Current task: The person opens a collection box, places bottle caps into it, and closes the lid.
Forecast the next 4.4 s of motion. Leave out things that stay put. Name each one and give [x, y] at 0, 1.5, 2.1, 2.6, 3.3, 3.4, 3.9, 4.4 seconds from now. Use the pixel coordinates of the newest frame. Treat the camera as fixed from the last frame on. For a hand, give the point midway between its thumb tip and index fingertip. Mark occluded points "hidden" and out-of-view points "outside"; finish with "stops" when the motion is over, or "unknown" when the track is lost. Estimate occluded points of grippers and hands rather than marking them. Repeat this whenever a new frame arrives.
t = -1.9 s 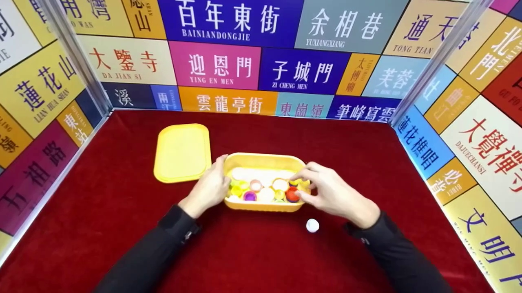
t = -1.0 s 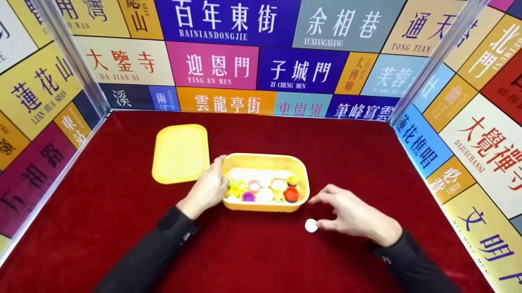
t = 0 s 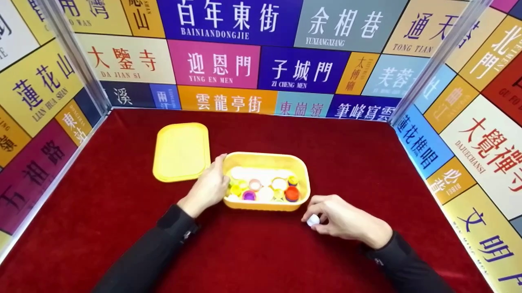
small white bottle cap: [313, 220] [261, 175] [265, 173] hidden hidden hidden hidden hidden
right hand: [313, 220] [262, 177] [268, 171] [285, 161] [303, 174] [303, 175] [303, 175] [313, 170]

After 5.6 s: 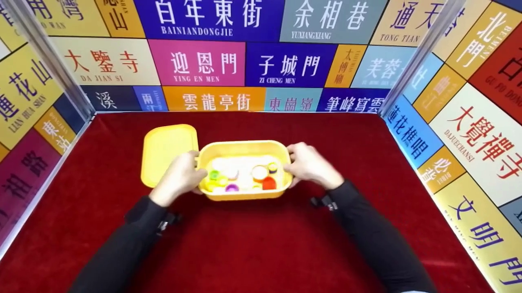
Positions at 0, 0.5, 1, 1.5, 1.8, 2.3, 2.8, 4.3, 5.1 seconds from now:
yellow plastic box: [244, 170] [258, 173] [257, 172] [259, 180] stops
yellow plastic lid: [170, 155] [170, 155] [170, 155] [170, 155] [172, 155] [171, 155] [173, 150] [230, 139] [248, 157]
left hand: [212, 159] [224, 163] [222, 163] [181, 148] [162, 158] [163, 167] [164, 164] [202, 144] [220, 158]
right hand: [290, 160] [298, 167] [298, 167] [298, 167] [298, 167] [299, 167] [298, 167] [299, 139] [291, 147]

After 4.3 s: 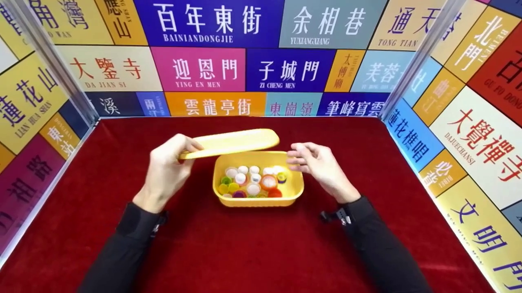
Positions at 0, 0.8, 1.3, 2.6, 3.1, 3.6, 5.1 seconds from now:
yellow plastic lid: [229, 143] [247, 160] [251, 159] [257, 171] [259, 175] stops
left hand: [202, 148] [220, 162] [216, 151] [220, 159] [223, 162] [224, 164] [247, 169]
right hand: [298, 143] [290, 151] [295, 149] [297, 154] [299, 157] [297, 159] [281, 162]

